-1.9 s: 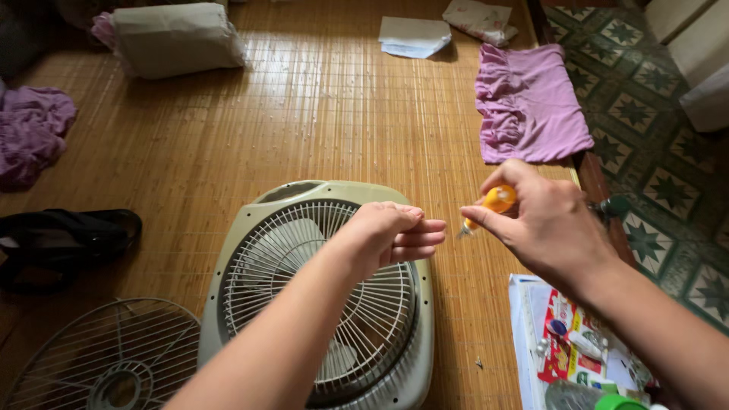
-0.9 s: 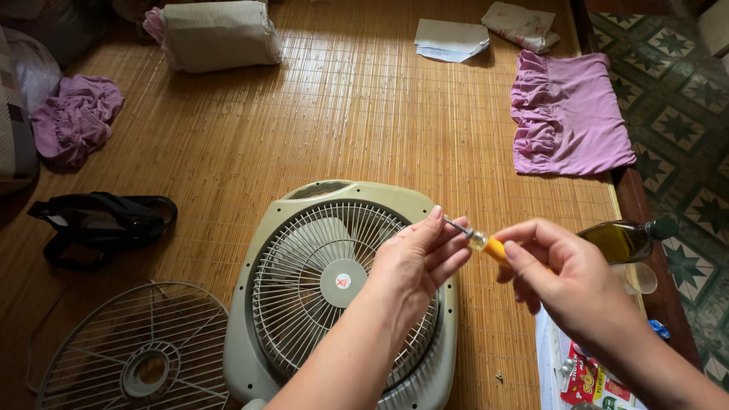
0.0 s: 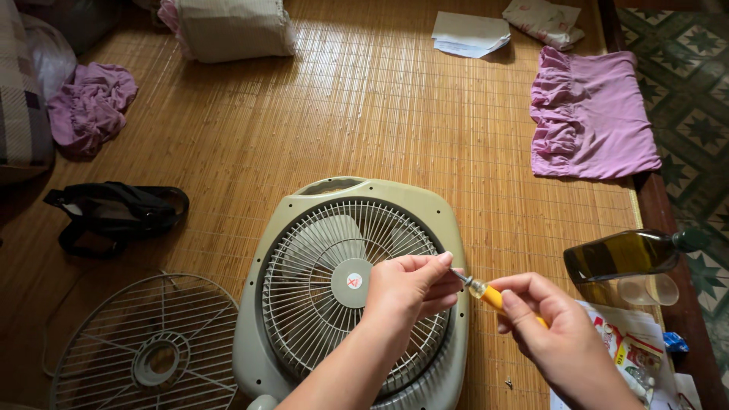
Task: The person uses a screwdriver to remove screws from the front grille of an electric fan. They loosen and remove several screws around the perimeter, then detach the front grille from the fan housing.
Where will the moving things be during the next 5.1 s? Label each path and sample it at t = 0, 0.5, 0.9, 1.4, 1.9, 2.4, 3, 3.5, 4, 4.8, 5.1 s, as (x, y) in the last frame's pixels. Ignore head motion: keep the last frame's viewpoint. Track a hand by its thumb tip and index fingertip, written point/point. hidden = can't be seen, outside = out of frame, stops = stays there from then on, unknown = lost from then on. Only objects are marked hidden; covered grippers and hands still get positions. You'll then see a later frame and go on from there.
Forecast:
yellow-handled screwdriver: (487, 295) (475, 316) (476, 309) (477, 314) (477, 317) (478, 342) (472, 367) (483, 386) (487, 396) outside outside
small metal screw: (451, 269) (445, 286) (452, 278) (455, 280) (450, 278) (448, 307) (442, 331) (452, 344) (454, 348) (420, 384) (408, 383)
left hand: (443, 256)/(447, 267) (440, 275)/(445, 284) (447, 261)/(451, 271) (449, 265)/(456, 275) (412, 243)/(428, 263) (344, 237)/(369, 255) (326, 233)/(364, 246) (320, 266)/(366, 268) (312, 310)/(369, 298) (230, 341)/(300, 319) (199, 340)/(281, 317)
right hand: (503, 295)/(495, 292) (485, 325)/(478, 313) (486, 322)/(476, 307) (484, 319)/(475, 311) (487, 323)/(477, 314) (492, 351)/(484, 336) (487, 383)/(479, 363) (500, 404)/(489, 383) outside/(491, 394) outside outside

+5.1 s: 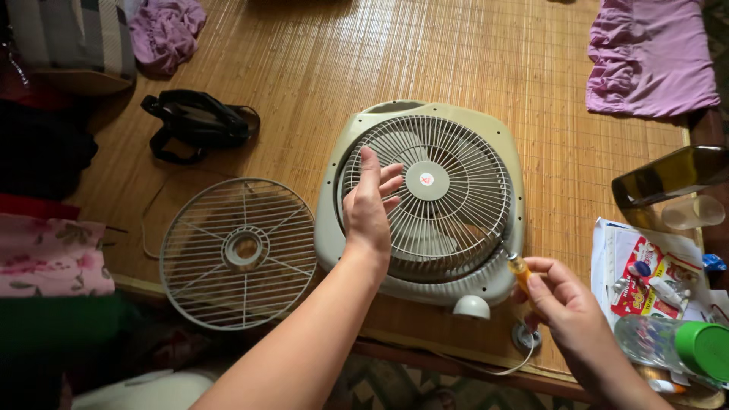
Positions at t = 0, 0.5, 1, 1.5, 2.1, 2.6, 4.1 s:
yellow-handled screwdriver: (518, 269) (485, 299) (469, 315) (457, 310) (452, 310) (452, 312) (436, 294)
small metal screw: (498, 236) (459, 272) (442, 296) (432, 296) (427, 298) (426, 297) hidden
left hand: (360, 151)/(400, 166) (333, 148)/(371, 162) (341, 176)/(370, 192) (353, 180)/(367, 194) (398, 199)/(397, 187) (397, 203)/(392, 196) (402, 201)/(386, 187)
right hand: (533, 279)/(519, 271) (493, 308)/(487, 293) (469, 319)/(467, 305) (461, 309)/(461, 305) (454, 309)/(453, 303) (452, 312)/(450, 306) (441, 298)/(444, 288)

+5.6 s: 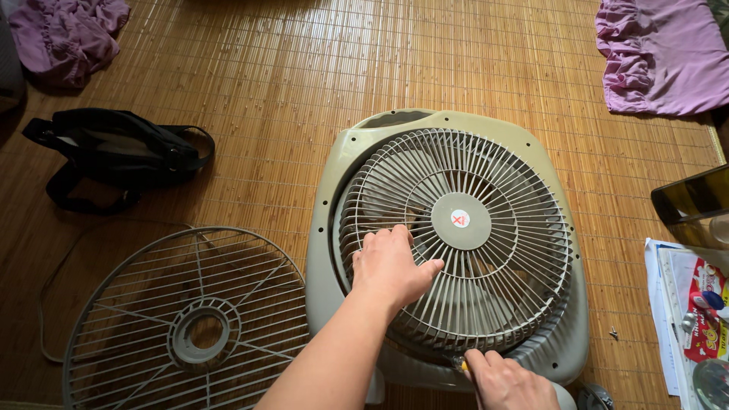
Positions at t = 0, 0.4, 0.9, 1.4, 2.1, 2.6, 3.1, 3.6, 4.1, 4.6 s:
yellow-handled screwdriver: (465, 367) (463, 365) (463, 364) (460, 363) (460, 361) (462, 363) (457, 356) (456, 357) (456, 356) (456, 348)
left hand: (438, 267)/(406, 241) (441, 268)/(407, 240) (442, 268)/(407, 243) (441, 267)/(406, 241) (442, 266)/(406, 241) (441, 266)/(406, 242) (442, 266)/(407, 241) (441, 267)/(405, 242) (442, 272)/(407, 244) (444, 286)/(410, 251)
right hand: (472, 374)/(476, 357) (473, 372)/(476, 357) (467, 372)/(477, 364) (465, 371)/(474, 362) (462, 368)/(469, 359) (486, 371)/(478, 347) (469, 365)/(471, 354) (459, 362)/(477, 360) (454, 364)/(471, 337) (478, 353)/(475, 344)

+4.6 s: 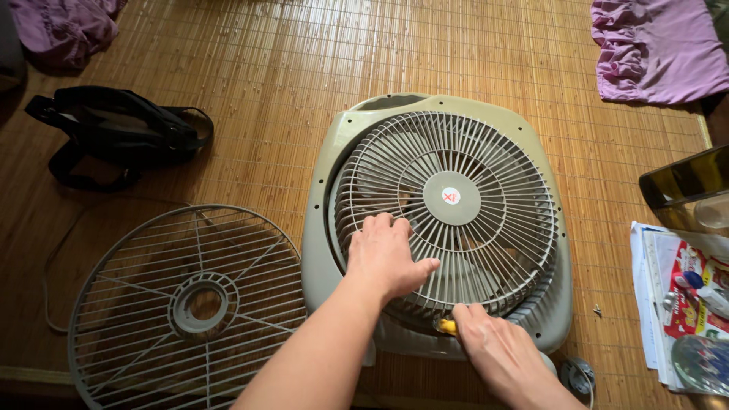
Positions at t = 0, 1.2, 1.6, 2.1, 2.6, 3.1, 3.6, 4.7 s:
right hand: (469, 331)/(466, 321) (459, 344)/(464, 309) (467, 329)/(468, 324) (450, 329)/(468, 329) (454, 342)/(467, 314) (455, 331)/(468, 321) (448, 324)/(470, 326) (452, 336)/(472, 324)

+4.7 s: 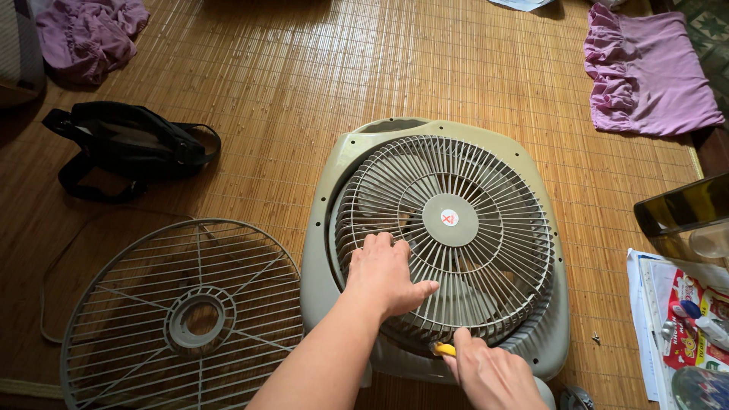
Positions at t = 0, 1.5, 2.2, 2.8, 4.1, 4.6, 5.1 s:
yellow-handled screwdriver: (447, 350) (440, 344) (430, 343) (439, 344) (441, 350) (438, 347) (432, 343)
right hand: (447, 357)/(467, 346) (465, 353)/(453, 337) (432, 340)/(455, 349) (445, 343)/(470, 348) (451, 341)/(469, 368) (458, 364)/(452, 334) (446, 345)/(453, 344)

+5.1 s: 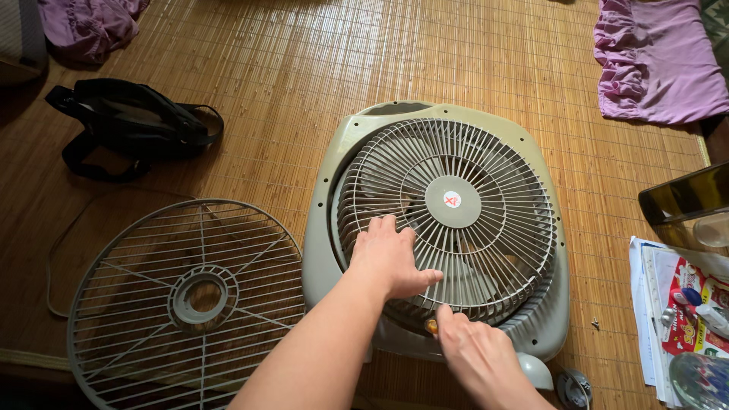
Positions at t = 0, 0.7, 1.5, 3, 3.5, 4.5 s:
yellow-handled screwdriver: (433, 326) (442, 327) (491, 300) (707, 255) outside hidden
left hand: (439, 279)/(406, 236) (438, 277)/(404, 237) (437, 240)/(406, 225) (493, 150)/(493, 179) (580, 155)/(566, 184) (646, 184)/(637, 200)
right hand: (447, 327)/(454, 327) (444, 334)/(462, 327) (487, 306)/(498, 287) (681, 233)/(664, 217) (694, 227)/(700, 252) (652, 291)/(649, 296)

